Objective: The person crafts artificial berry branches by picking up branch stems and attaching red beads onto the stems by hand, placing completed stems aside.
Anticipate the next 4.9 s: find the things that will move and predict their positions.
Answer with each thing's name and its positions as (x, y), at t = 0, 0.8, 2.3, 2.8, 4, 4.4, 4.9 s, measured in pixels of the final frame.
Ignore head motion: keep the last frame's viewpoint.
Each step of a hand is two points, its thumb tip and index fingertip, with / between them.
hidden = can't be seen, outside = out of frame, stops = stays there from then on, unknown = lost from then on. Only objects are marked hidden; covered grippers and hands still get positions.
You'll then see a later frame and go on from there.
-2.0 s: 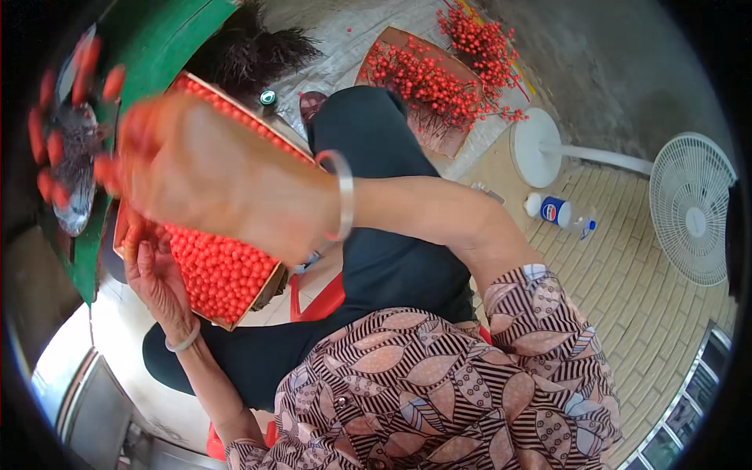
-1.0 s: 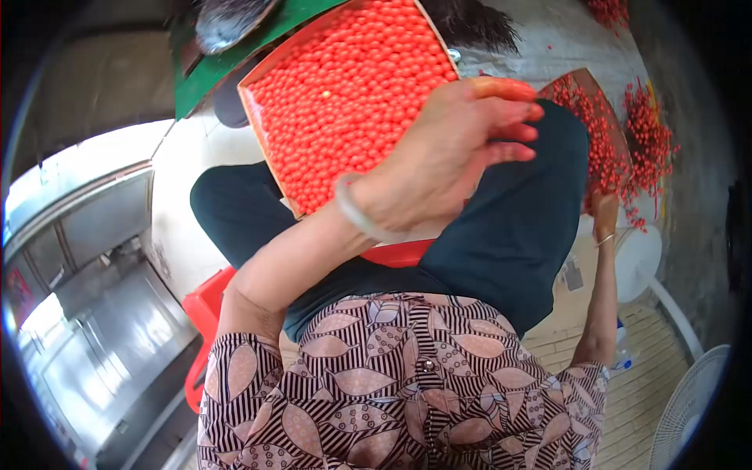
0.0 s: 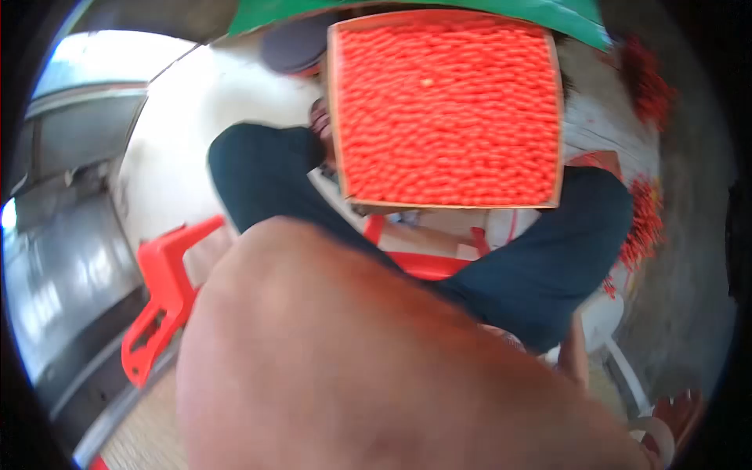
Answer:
branch with red berries: (637, 233) (674, 220) (647, 203) hidden hidden hidden hidden
dark branching stem: hidden hidden hidden hidden outside outside (527, 82)
left hand: (543, 362)/(552, 361) (530, 339)/(547, 331) (469, 156)/(477, 135) (422, 41)/(426, 37) outside (458, 29)/(467, 34) (506, 149)/(505, 150)
right hand: (587, 253)/(586, 241) (578, 223)/(594, 181) (642, 226)/(641, 218) outside outside (509, 35)/(501, 38) (567, 41)/(539, 29)

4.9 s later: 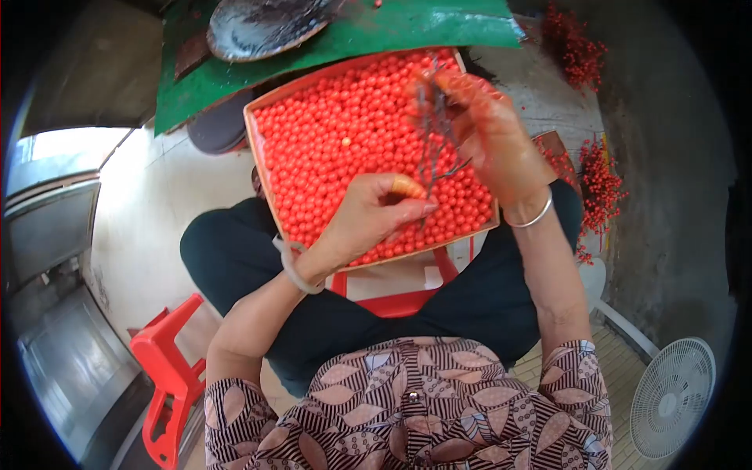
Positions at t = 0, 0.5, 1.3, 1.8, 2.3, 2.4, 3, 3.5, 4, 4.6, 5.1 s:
dark branching stem: (434, 139) (450, 167) (419, 185) (423, 194) (428, 204) (428, 205) (423, 192) (425, 197) (416, 178) (420, 197) (418, 207)
left hand: (427, 208)/(428, 207) (417, 202)/(424, 174) (363, 141)/(368, 123) (364, 146)/(362, 131) (374, 161)/(371, 149) (374, 161)/(371, 149) (368, 152)/(371, 141) (381, 154)/(382, 149) (344, 134)/(359, 126) (359, 144)/(371, 139) (362, 157)/(368, 152)
right hand: (468, 82)/(436, 75) (477, 102)/(442, 103) (396, 145)/(397, 164) (395, 150)/(407, 169) (396, 160)/(396, 169) (397, 160)/(398, 171) (404, 146)/(393, 161) (399, 158)/(392, 169) (397, 148)/(386, 157) (391, 171)/(385, 185) (388, 179)/(388, 190)

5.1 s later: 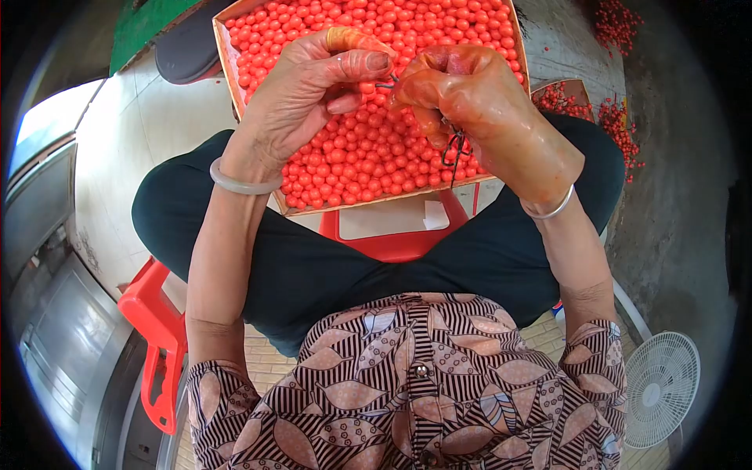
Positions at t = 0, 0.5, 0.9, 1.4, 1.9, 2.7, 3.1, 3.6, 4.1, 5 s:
dark branching stem: (454, 134) (430, 98) (405, 90) (433, 92) (433, 86) (445, 103) (440, 122) (409, 99) (442, 77) (434, 71)
left hand: (372, 59)/(381, 53) (378, 49)/(382, 44) (344, 34)/(347, 31) (326, 16)/(343, 8) (354, 28)/(375, 35) (370, 41)/(384, 51) (387, 56)/(393, 61) (354, 30)/(364, 33) (357, 42)/(373, 41) (376, 56)/(387, 56)
right hand: (413, 89)/(409, 106) (457, 52)/(404, 68) (408, 89)/(399, 95) (419, 64)/(405, 84) (412, 72)/(419, 91) (414, 75)/(401, 97) (408, 77)/(401, 99) (445, 55)/(386, 81) (421, 53)/(422, 71) (415, 68)/(428, 71)

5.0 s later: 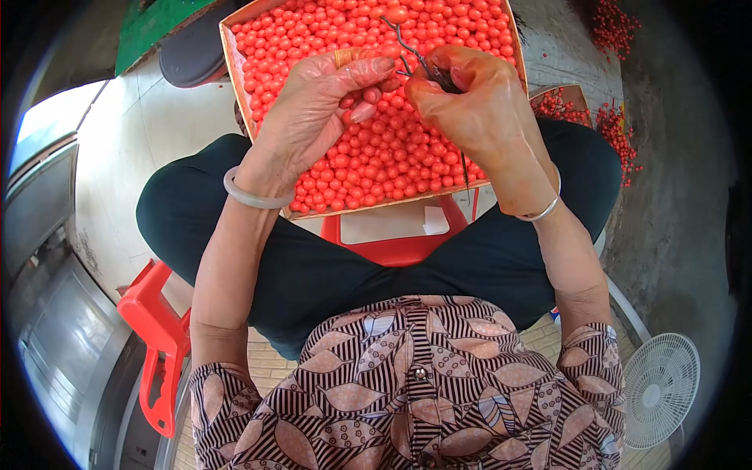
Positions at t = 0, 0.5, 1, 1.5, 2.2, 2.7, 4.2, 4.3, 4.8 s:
dark branching stem: (437, 80) (444, 83) (444, 86) (445, 84) (451, 83) (439, 83) (405, 75) (405, 79) (434, 77)
left hand: (382, 65)/(392, 65) (388, 69)/(399, 70) (378, 68)/(390, 70) (382, 70)/(394, 69) (363, 57)/(381, 49) (370, 51)/(376, 39) (343, 48)/(352, 29) (343, 48)/(352, 30) (351, 47)/(361, 26)
right hand: (419, 77)/(431, 80) (418, 87)/(425, 83) (412, 89)/(424, 101) (421, 83)/(428, 96) (446, 46)/(431, 55) (413, 83)/(426, 83) (412, 69)/(398, 70) (416, 63)/(402, 67) (449, 44)/(420, 46)

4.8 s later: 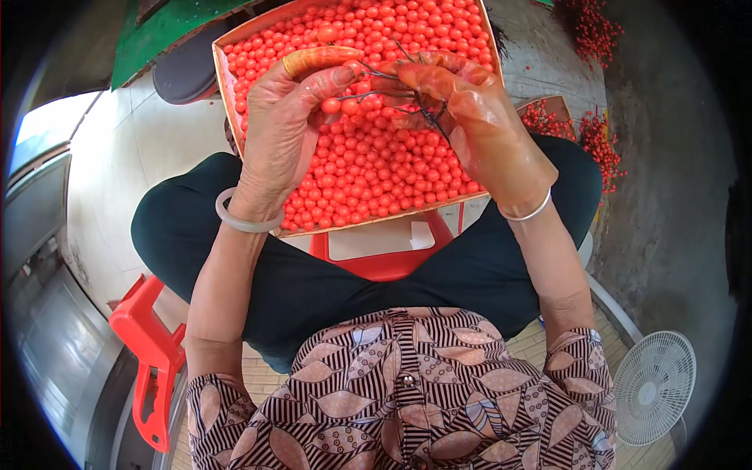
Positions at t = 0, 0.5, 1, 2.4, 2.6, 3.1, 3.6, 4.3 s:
dark branching stem: (414, 101) (387, 91) (390, 100) (387, 82) (390, 80) (393, 85) (416, 85) (415, 90)
left hand: (336, 74)/(345, 53) (307, 65)/(319, 48) (320, 66)/(332, 50) (317, 59)/(304, 23) (315, 55)/(303, 21) (320, 57)/(309, 18) (289, 56)/(299, 35) (343, 87)/(358, 72)
right hand: (426, 70)/(400, 71) (401, 99)/(388, 102) (385, 117)/(393, 114) (464, 58)/(444, 81) (465, 39)/(455, 74) (436, 59)/(404, 77) (432, 89)/(404, 90) (421, 66)/(393, 91)

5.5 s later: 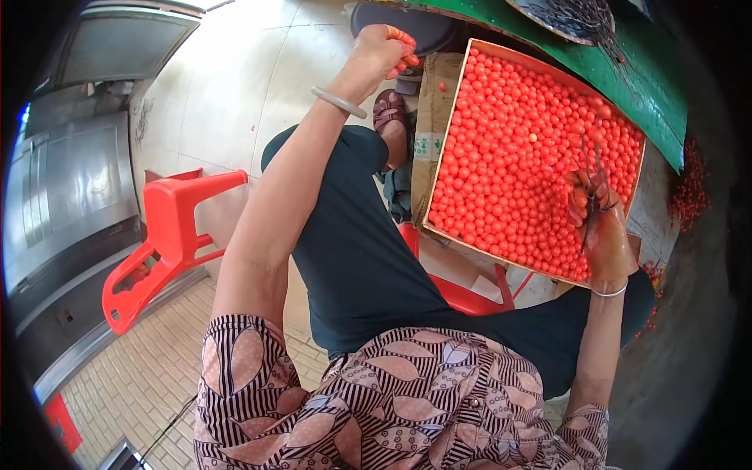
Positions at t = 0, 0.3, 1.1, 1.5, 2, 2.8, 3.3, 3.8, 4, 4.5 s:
dark branching stem: (591, 188) (596, 187) (609, 188) (631, 185) (636, 185) (646, 198) (629, 207) (616, 202) (614, 203) (609, 209)
round dark gray bucket lid: (405, 23) (405, 23) (405, 23) (405, 23) (391, 19) hidden hidden hidden hidden hidden
left hand: (409, 47)/(411, 44) (400, 44)/(402, 43) (392, 58)/(396, 60) (386, 56)/(392, 55) (398, 27)/(401, 21) (548, 98)/(563, 98) (583, 152)/(593, 151) (591, 164)/(598, 159) (587, 166)/(595, 160) (585, 173)/(592, 166)
right hand: (604, 179)/(577, 175) (606, 181)/(583, 175) (623, 182)/(588, 169) (649, 192)/(613, 169) (651, 189)/(620, 171) (653, 207)/(629, 185) (647, 202)/(604, 189) (626, 197)/(598, 201) (623, 197)/(597, 199) (617, 202)/(592, 194)

